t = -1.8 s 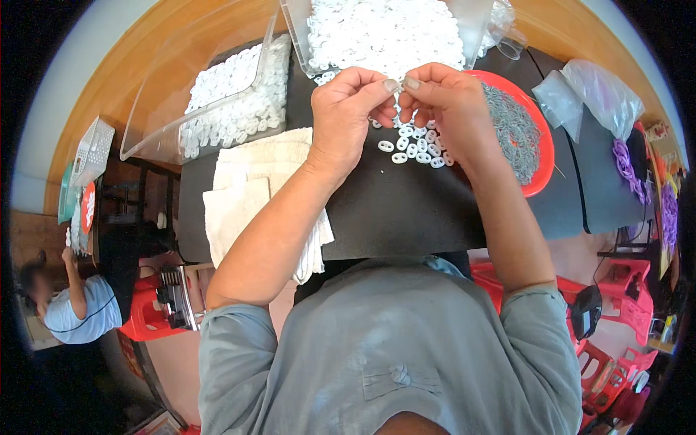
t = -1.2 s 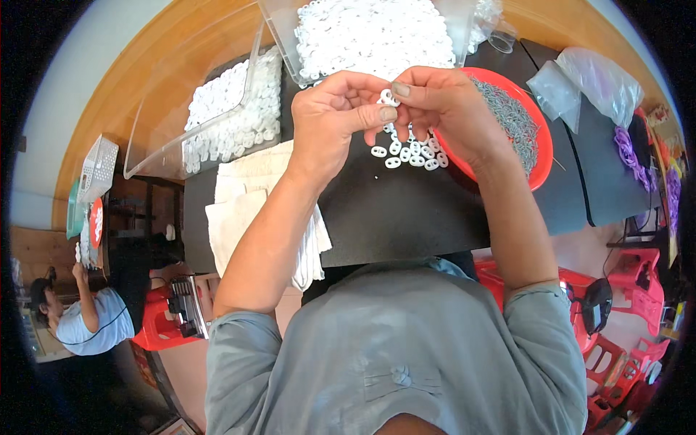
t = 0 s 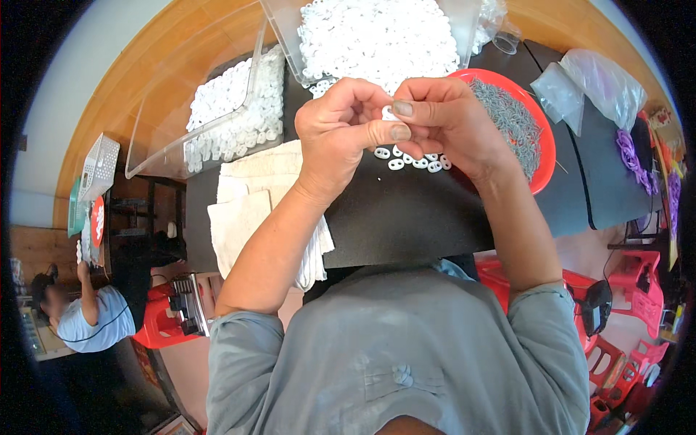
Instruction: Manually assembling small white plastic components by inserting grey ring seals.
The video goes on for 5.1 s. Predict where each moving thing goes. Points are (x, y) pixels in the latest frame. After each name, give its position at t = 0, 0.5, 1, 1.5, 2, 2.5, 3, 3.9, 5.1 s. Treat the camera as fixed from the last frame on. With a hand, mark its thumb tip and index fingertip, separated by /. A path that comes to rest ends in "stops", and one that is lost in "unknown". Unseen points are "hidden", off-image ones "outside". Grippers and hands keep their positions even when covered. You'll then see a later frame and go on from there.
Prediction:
white oval plastic piece assembly: (389, 113) (387, 116) (387, 96) (386, 96) (376, 98) (375, 96) (378, 98) (382, 100) hidden
left hand: (407, 129)/(388, 106) (405, 126)/(388, 107) (378, 94)/(381, 102) (382, 99)/(386, 106) (375, 99)/(377, 110) (375, 98)/(376, 110) (375, 100)/(377, 112) (375, 97)/(379, 106) (355, 89)/(363, 95)
right hand: (398, 105)/(401, 121) (395, 102)/(397, 118) (396, 87)/(394, 99) (394, 93)/(392, 99) (407, 84)/(400, 95) (404, 86)/(397, 96) (403, 93)/(400, 91) (400, 97)/(399, 93) (397, 93)/(392, 82)

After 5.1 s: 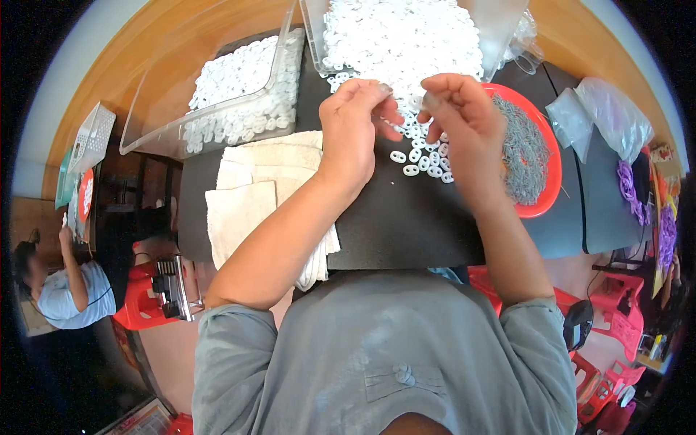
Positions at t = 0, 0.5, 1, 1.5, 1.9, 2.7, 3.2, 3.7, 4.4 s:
white oval plastic piece assembly: hidden (374, 133) (421, 94) (421, 94) (417, 98) (426, 103) (416, 104) (416, 102) (412, 99)
left hand: (384, 86)/(390, 93) (368, 79)/(378, 83) (390, 90)/(395, 97) (399, 96)/(402, 102) (401, 99)/(405, 106) (415, 98)/(418, 103) (409, 102)/(408, 111) (404, 97)/(404, 107) (403, 95)/(403, 104)
right hand: (428, 97)/(423, 85) (380, 137)/(374, 125) (432, 95)/(424, 92) (434, 92)/(427, 90) (431, 95)/(424, 93) (439, 89)/(431, 99) (425, 99)/(421, 107) (424, 93)/(418, 105) (421, 96)/(417, 97)

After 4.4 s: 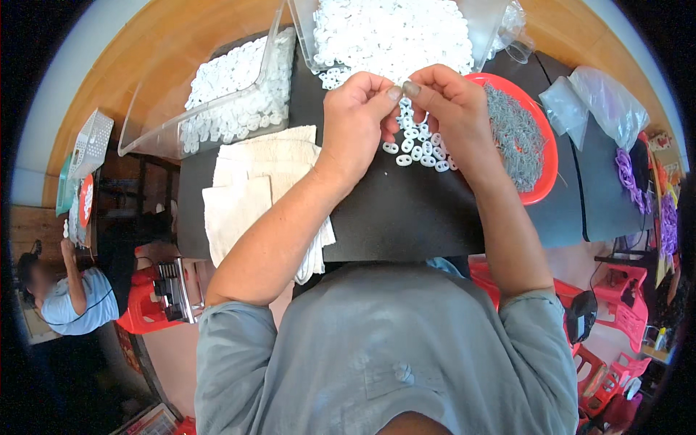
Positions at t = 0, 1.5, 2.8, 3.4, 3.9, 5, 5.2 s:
white oval plastic piece assembly: (400, 89) hidden (418, 109) (413, 116) (417, 104) (416, 107) (416, 111)
white oval two-hole plastic piece: (390, 148) hidden (423, 108) (416, 117) (419, 100) (417, 107) (416, 111)
left hand: (392, 85)/(392, 94) (369, 52)/(372, 66) (418, 122)/(414, 104) (416, 119)/(411, 103) (420, 117)/(411, 97) (415, 118)/(414, 100) (417, 121)/(416, 103)
right hand: (409, 85)/(405, 87) (386, 133)/(388, 132) (424, 98)/(416, 112) (423, 111)/(420, 112) (431, 95)/(425, 103) (430, 100)/(425, 111) (430, 101)/(425, 110)

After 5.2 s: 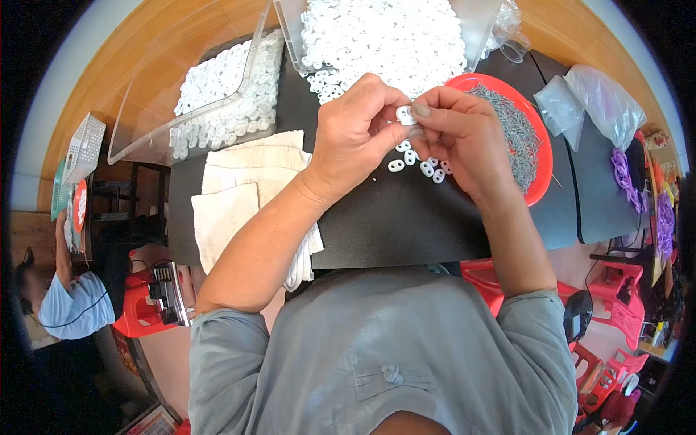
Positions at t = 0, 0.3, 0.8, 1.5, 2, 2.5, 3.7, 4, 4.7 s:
white oval plastic piece assembly: (405, 115) (403, 112) (398, 113) (402, 114) (432, 103) hidden hidden hidden hidden
white oval two-hole plastic piece: (406, 115) (404, 112) (398, 113) (402, 114) (432, 103) hidden hidden hidden hidden
small grey seal: hidden hidden hidden hidden hidden hidden hidden (456, 106) (403, 96)
left hand: (407, 126)/(405, 108) (413, 127)/(405, 107) (413, 127)/(399, 110) (415, 128)/(405, 107) (413, 121)/(405, 105) (369, 91)/(368, 89) (375, 114)/(375, 112) (381, 121)/(375, 116) (384, 95)/(381, 95)
right hand: (420, 105)/(414, 115) (419, 106)/(413, 112) (415, 107)/(409, 120) (419, 109)/(413, 116) (441, 96)/(434, 104) (246, 25)/(255, 15) (478, 114)/(473, 108) (470, 118)/(460, 106) (410, 95)/(398, 78)

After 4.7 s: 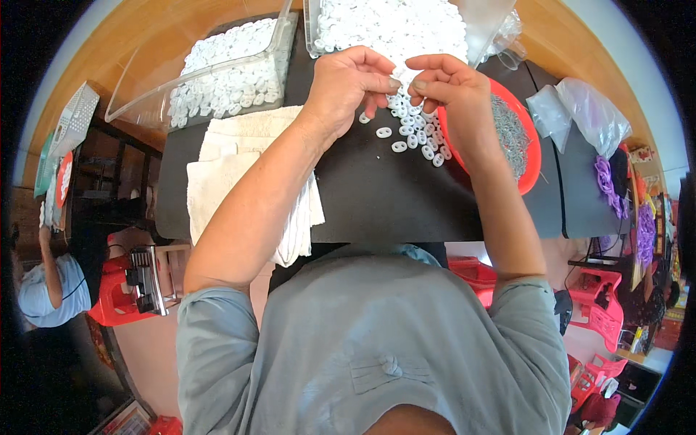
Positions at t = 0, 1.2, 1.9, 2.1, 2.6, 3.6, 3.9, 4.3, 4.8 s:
small grey seal: (412, 84) (419, 78) (430, 70) (418, 77) (411, 75) (404, 78) hidden hidden hidden
left hand: (395, 81)/(391, 81) (398, 87)/(401, 89) (400, 85)/(400, 85) (398, 80)/(402, 80) (399, 77)/(408, 77) (395, 75)/(401, 80) (396, 77)/(399, 81) (400, 82)/(397, 86) (396, 84)/(394, 91)
right hand: (419, 83)/(408, 67) (424, 79)/(425, 71) (435, 76)/(434, 72) (423, 80)/(422, 77) (416, 79)/(416, 72) (412, 79)/(409, 76) (415, 80)/(413, 82) (412, 86)/(413, 89) (404, 88)/(407, 89)

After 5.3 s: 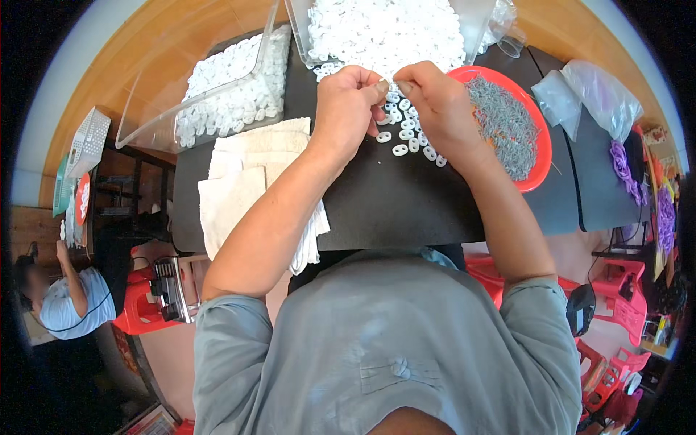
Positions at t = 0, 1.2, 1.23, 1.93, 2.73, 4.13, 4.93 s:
white oval two-hole plastic piece: (400, 149) (400, 149) (400, 149) (382, 136) (406, 72) (409, 88) (411, 99)
white oval two-hole plastic piece: (388, 85) hidden hidden hidden (386, 76) (407, 98) (408, 105)
left hand: (386, 82)/(386, 90) (388, 91)/(387, 102) (387, 91)/(386, 102) (362, 63)/(363, 67) (385, 73)/(386, 82) (415, 107)/(410, 81) (428, 117)/(414, 89)
right hand: (404, 82)/(404, 76) (401, 100)/(400, 94) (400, 99)/(399, 93) (391, 131)/(395, 125) (416, 64)/(411, 75) (418, 83)/(416, 99) (416, 97)/(414, 108)

